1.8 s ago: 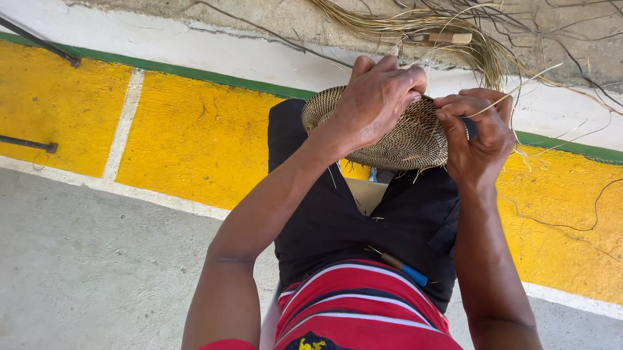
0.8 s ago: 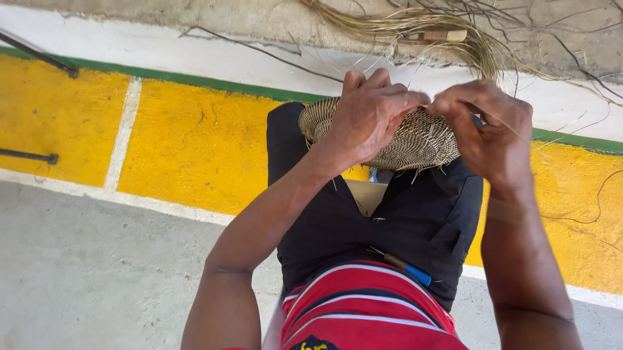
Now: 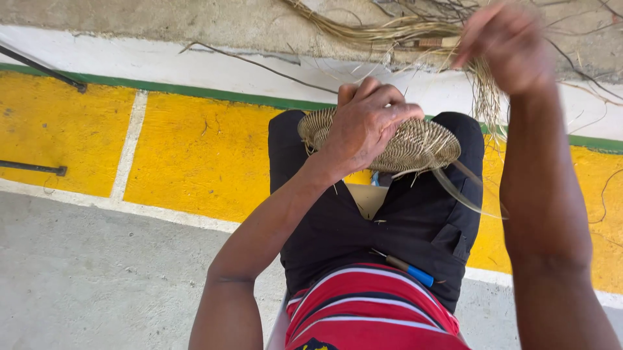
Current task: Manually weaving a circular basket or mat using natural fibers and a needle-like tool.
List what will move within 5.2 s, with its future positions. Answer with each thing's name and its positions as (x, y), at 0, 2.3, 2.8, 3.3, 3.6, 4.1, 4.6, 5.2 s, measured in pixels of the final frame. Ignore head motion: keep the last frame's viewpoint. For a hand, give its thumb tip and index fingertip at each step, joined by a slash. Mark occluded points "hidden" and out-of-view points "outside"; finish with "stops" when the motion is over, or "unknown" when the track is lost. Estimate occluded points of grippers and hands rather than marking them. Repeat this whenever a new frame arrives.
thin pale weaving fiber strand: (467, 199) hidden (427, 84) (436, 46) (464, 119) (429, 37) (423, 192) (471, 109)
left hand: (402, 121)/(421, 116) (401, 101)/(413, 96) (410, 109)/(414, 103) (410, 97)/(412, 104) (409, 93)/(413, 100) (405, 101)/(413, 102) (405, 107)/(412, 99) (399, 105)/(403, 103)

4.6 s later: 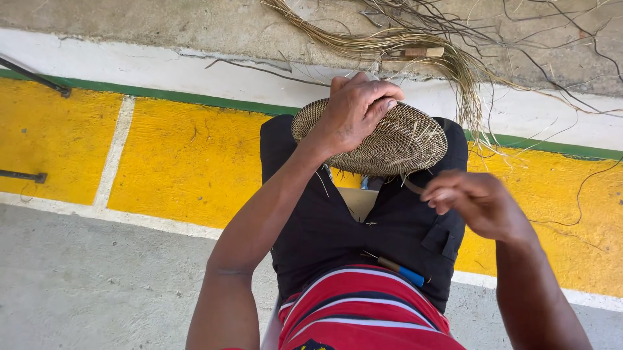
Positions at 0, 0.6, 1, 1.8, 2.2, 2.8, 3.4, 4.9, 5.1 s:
thin pale weaving fiber strand: (414, 187) (458, 106) (471, 95) (451, 104) (421, 95) (484, 165) (482, 192) (416, 121) (471, 121)
left hand: (397, 105)/(403, 98) (391, 103)/(395, 102) (391, 105)/(393, 102) (396, 108)/(400, 103) (410, 114)/(409, 110) (401, 122)/(421, 112) (396, 127)/(415, 120) (399, 111)/(414, 111) (401, 113)/(416, 107)
right hand: (440, 190)/(434, 189) (410, 116)/(415, 114) (409, 115)/(413, 114) (415, 117)/(416, 106) (430, 74)/(429, 80) (427, 123)/(430, 112) (412, 109)/(409, 104) (418, 97)/(412, 90) (433, 72)/(428, 79)

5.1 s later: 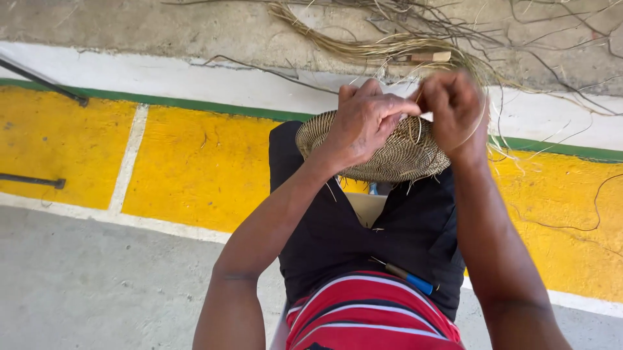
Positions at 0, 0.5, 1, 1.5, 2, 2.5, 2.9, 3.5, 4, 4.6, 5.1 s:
thin pale weaving fiber strand: (475, 126) (413, 83) (420, 94) (479, 114) (448, 99) (509, 216) (434, 184) (459, 77) (458, 115) (414, 64) (435, 114)
left hand: (404, 120)/(418, 114) (405, 123)/(418, 119) (393, 111)/(404, 106) (395, 108)/(409, 101) (396, 110)/(408, 102) (396, 125)/(413, 115) (395, 138)/(413, 126) (398, 129)/(417, 119) (395, 123)/(413, 116) (398, 120)/(406, 106) (401, 118)/(406, 107)
right hand: (434, 78)/(430, 86) outside (548, 4)/outside (437, 112)/(446, 106) (421, 110)/(436, 107) (423, 107)/(415, 90) (490, 33)/(471, 42) (504, 29)/(459, 54) (425, 83)/(417, 83) outside/(435, 16) (429, 145)/(426, 132)

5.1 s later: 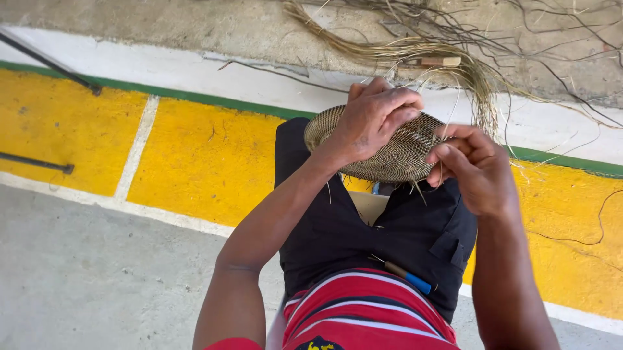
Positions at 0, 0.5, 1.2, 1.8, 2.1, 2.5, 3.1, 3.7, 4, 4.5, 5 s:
thin pale weaving fiber strand: (452, 115) (478, 132) (488, 124) (495, 137) (496, 138) (518, 194) (448, 44) (452, 98) (446, 125) (481, 91) (508, 127)
left hand: (417, 117)/(422, 106) (423, 110)/(421, 104) (405, 118)/(427, 99) (404, 120)/(428, 99) (407, 120)/(428, 100) (404, 129)/(428, 109) (407, 133)/(427, 105) (409, 115)/(409, 110) (406, 117)/(421, 108) (411, 118)/(428, 114) (416, 113)/(427, 112)
right hand: (443, 146)/(441, 133) (513, 155)/(496, 152) (426, 127)/(436, 124) (431, 126)/(442, 127) (431, 121)/(438, 125) (440, 119)/(436, 115) (528, 14)/(520, 19) (433, 89)/(432, 103) (434, 109)/(438, 122) (451, 60)/(444, 77) (449, 88)/(442, 93)

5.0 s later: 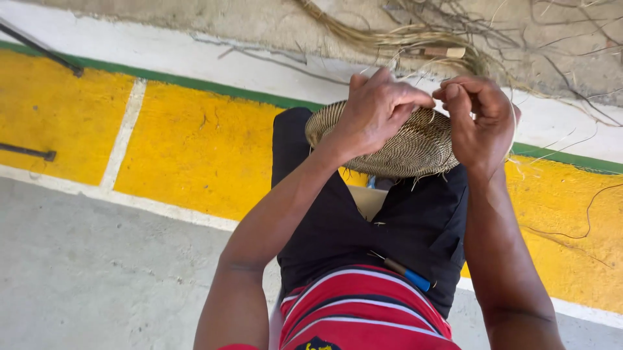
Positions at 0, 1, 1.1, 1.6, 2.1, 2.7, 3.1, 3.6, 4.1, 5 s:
round woven basket: (385, 138) (387, 133) (390, 132) (395, 135) (384, 134) (378, 136) (376, 137) (391, 149) (392, 153) (388, 154)
thin pale weaving fiber strand: (513, 122) (448, 59) (441, 52) (461, 193) (511, 110) (501, 103) (464, 155) (529, 194) (453, 166) (483, 141)
left hand: (417, 106)/(429, 104) (409, 97)/(418, 93) (415, 99)/(421, 94) (424, 106)/(416, 101) (422, 94)/(410, 100) (402, 108)/(418, 98) (401, 115)/(418, 101) (394, 149)/(419, 133) (402, 147)/(426, 130) (407, 150)/(419, 137)

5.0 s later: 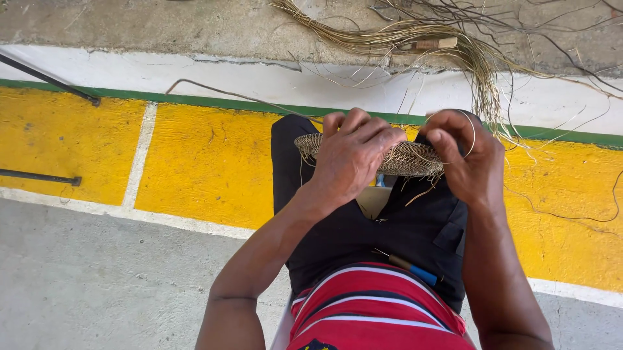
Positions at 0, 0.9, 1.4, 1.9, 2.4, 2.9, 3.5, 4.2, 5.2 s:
round woven basket: (374, 155) (372, 145) (374, 146) (377, 142) (374, 141) (371, 141) (368, 142) (366, 140) (377, 145)
thin pale weaving fiber strand: (471, 131) (446, 149) (428, 124) (416, 85) (432, 87) (415, 90) (435, 60) (431, 153) (436, 156)
left hand: (392, 148)/(403, 135) (396, 133)/(417, 122) (398, 120)/(420, 113) (398, 124)/(418, 117) (400, 113)/(411, 106) (412, 120)/(403, 109) (405, 118)/(408, 109) (392, 121)/(411, 104) (395, 124)/(414, 117)
right hand: (427, 134)/(428, 123) (427, 99)/(424, 92) (432, 81)/(426, 75) outside outside/(587, 50) (408, 124)/(402, 125) (426, 143)/(435, 143) (406, 127)/(407, 123) (458, 36)/(456, 44)

